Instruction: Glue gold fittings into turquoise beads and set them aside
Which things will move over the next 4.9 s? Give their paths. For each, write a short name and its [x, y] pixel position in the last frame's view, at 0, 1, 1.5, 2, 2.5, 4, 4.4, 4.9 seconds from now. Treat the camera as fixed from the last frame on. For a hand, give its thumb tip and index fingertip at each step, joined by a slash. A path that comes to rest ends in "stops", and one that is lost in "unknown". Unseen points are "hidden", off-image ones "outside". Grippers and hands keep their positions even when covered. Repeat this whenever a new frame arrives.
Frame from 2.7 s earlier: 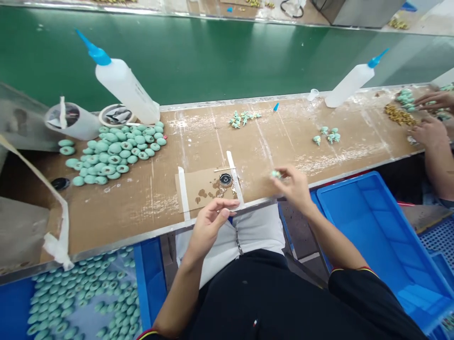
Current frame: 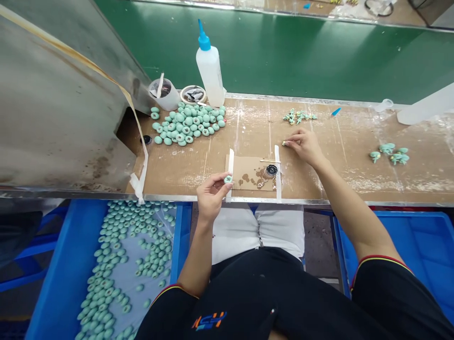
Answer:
turquoise bead: [228, 178] [233, 182] [232, 184] [239, 185] [264, 192] [268, 205] [269, 199] [359, 159]
small gold fitting: [284, 143] [273, 171] [270, 171] [278, 167] [270, 189] [270, 206] [271, 202] hidden
left hand: [232, 182]/[227, 175] [235, 183]/[233, 177] [236, 185]/[235, 179] [245, 188]/[241, 179] [268, 199]/[266, 188] [275, 212]/[268, 207] [271, 202]/[265, 192] [237, 185]/[234, 184]
right hand: [283, 141]/[282, 144] [275, 170]/[270, 173] [272, 171]/[269, 175] [281, 169]/[278, 170] [270, 193]/[267, 190] [266, 210]/[269, 211] [264, 204]/[262, 196] [349, 162]/[351, 160]

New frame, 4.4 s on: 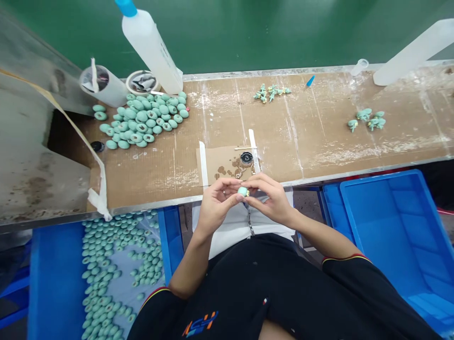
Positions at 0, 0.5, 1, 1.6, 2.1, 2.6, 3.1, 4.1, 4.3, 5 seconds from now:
turquoise bead: [243, 192] [337, 132] [345, 121] [356, 134] stops
turquoise bead: hidden hidden hidden hidden [175, 177] [206, 185] [215, 188] [214, 183] [214, 184] [218, 183]
small gold fitting: hidden hidden hidden [287, 90] [285, 91] [290, 108] [286, 106] [249, 159] [245, 159] [247, 153]
left hand: [246, 194]/[241, 184] [210, 182]/[209, 180] [137, 167]/[123, 157] [129, 148]/[120, 142] [173, 174]/[172, 172] [211, 187]/[206, 179] [218, 191]/[216, 181] [217, 185]/[214, 182] [217, 186]/[214, 182] [222, 186]/[221, 178]
right hand: [241, 198]/[238, 189] [328, 136]/[330, 133] [343, 129]/[352, 122] [304, 105]/[303, 97] [283, 83]/[284, 94] [288, 110]/[291, 108] [286, 109]/[286, 108] [251, 158]/[246, 163] [249, 159]/[244, 164] [250, 154]/[250, 156]

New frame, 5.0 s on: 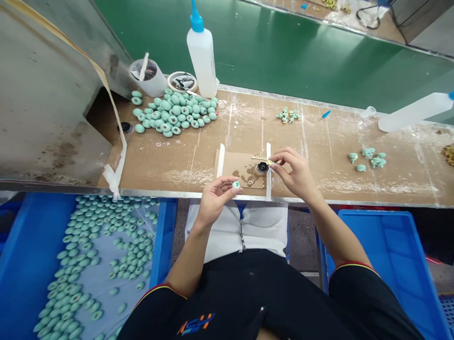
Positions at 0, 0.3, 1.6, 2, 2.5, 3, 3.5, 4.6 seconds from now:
turquoise bead: [236, 184] [245, 189] [253, 200] [252, 198] [254, 204] [253, 204] [262, 198] [347, 160]
small gold fitting: [269, 162] [259, 186] [260, 200] [261, 197] [262, 202] [260, 202] [274, 198] hidden
left hand: [241, 188]/[237, 180] [252, 194]/[249, 185] [265, 207]/[258, 200] [262, 204]/[258, 195] [267, 212]/[260, 207] [267, 209]/[260, 206] [274, 204]/[265, 190] [172, 136]/[164, 127]
right hand: [270, 164]/[269, 166] [260, 189]/[257, 188] [257, 201]/[258, 208] [259, 201]/[257, 201] [262, 204]/[258, 213] [260, 203]/[256, 210] [267, 202]/[262, 195] [332, 153]/[340, 147]

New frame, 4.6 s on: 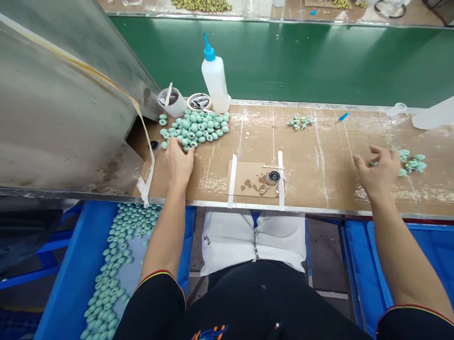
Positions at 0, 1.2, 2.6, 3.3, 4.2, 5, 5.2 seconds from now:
turquoise bead: hidden [226, 179] [234, 188] [234, 190] [257, 191] [259, 200] [261, 200]
small gold fitting: hidden [304, 149] [294, 161] [275, 177] [270, 189] [263, 200] [266, 201]
left hand: [191, 150]/[185, 142] [228, 182]/[226, 173] [237, 190]/[234, 186] [238, 192]/[235, 186] [262, 197]/[259, 187] [264, 205]/[263, 196] [266, 205]/[263, 195]
right hand: [353, 157]/[364, 149] [302, 150]/[303, 151] [294, 162]/[293, 162] [276, 176]/[272, 181] [271, 191]/[268, 189] [261, 202]/[261, 202] [262, 203]/[264, 204]

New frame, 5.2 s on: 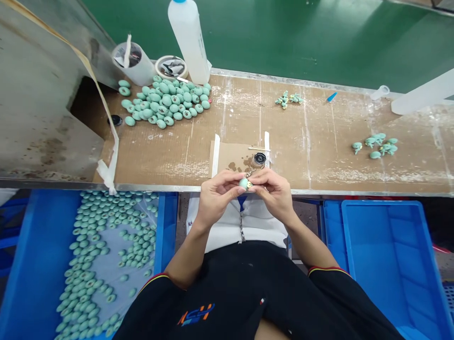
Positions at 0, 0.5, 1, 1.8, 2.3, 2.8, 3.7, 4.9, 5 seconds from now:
turquoise bead: [244, 183] [252, 189] [251, 183] [361, 142] hidden hidden hidden hidden hidden
turquoise bead: hidden hidden hidden hidden hidden [166, 128] [202, 163] [213, 173] [212, 173]
small gold fitting: hidden hidden hidden hidden [303, 104] [302, 108] [306, 142] [261, 160] [260, 160]
left hand: [249, 189]/[246, 178] [260, 193]/[257, 192] [258, 185]/[250, 177] [175, 165]/[166, 164] [164, 132]/[158, 124] [172, 131]/[167, 126] [210, 167]/[206, 155] [220, 178]/[217, 168] [220, 177]/[217, 168]
right hand: [246, 187]/[248, 187] [252, 190]/[257, 198] [251, 188]/[248, 183] [355, 144]/[360, 140] [302, 113]/[302, 105] [302, 113]/[300, 110] [304, 143]/[303, 144] [262, 160]/[258, 164] [261, 159]/[258, 164]

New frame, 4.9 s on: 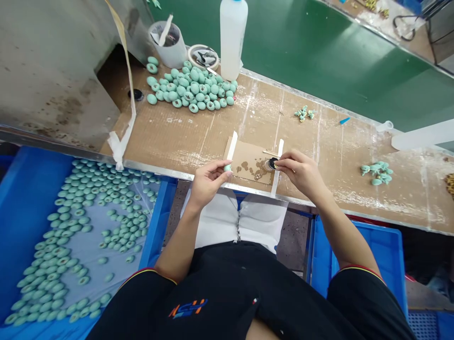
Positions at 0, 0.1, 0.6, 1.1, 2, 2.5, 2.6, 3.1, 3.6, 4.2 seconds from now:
turquoise bead: [228, 167] [226, 168] [225, 169] [244, 175] [260, 187] [264, 192] [264, 193] [264, 196] [263, 198] [360, 169]
small gold fitting: [275, 164] [273, 164] [272, 163] [278, 167] [261, 187] [263, 192] [263, 194] [262, 195] [263, 200] hidden
left hand: [235, 173]/[231, 163] [234, 173]/[231, 164] [232, 173]/[230, 164] [245, 179]/[243, 172] [260, 192]/[260, 185] [268, 198]/[261, 194] [268, 199]/[261, 198] [267, 201]/[260, 202] [266, 205]/[260, 186] [246, 192]/[245, 185]
right hand: [276, 165]/[270, 168] [275, 164]/[270, 168] [274, 163]/[268, 167] [279, 167]/[275, 168] [257, 188]/[259, 189] [259, 193]/[260, 199] [259, 194]/[260, 201] [258, 198]/[258, 203] [255, 205]/[252, 197] [351, 170]/[355, 169]

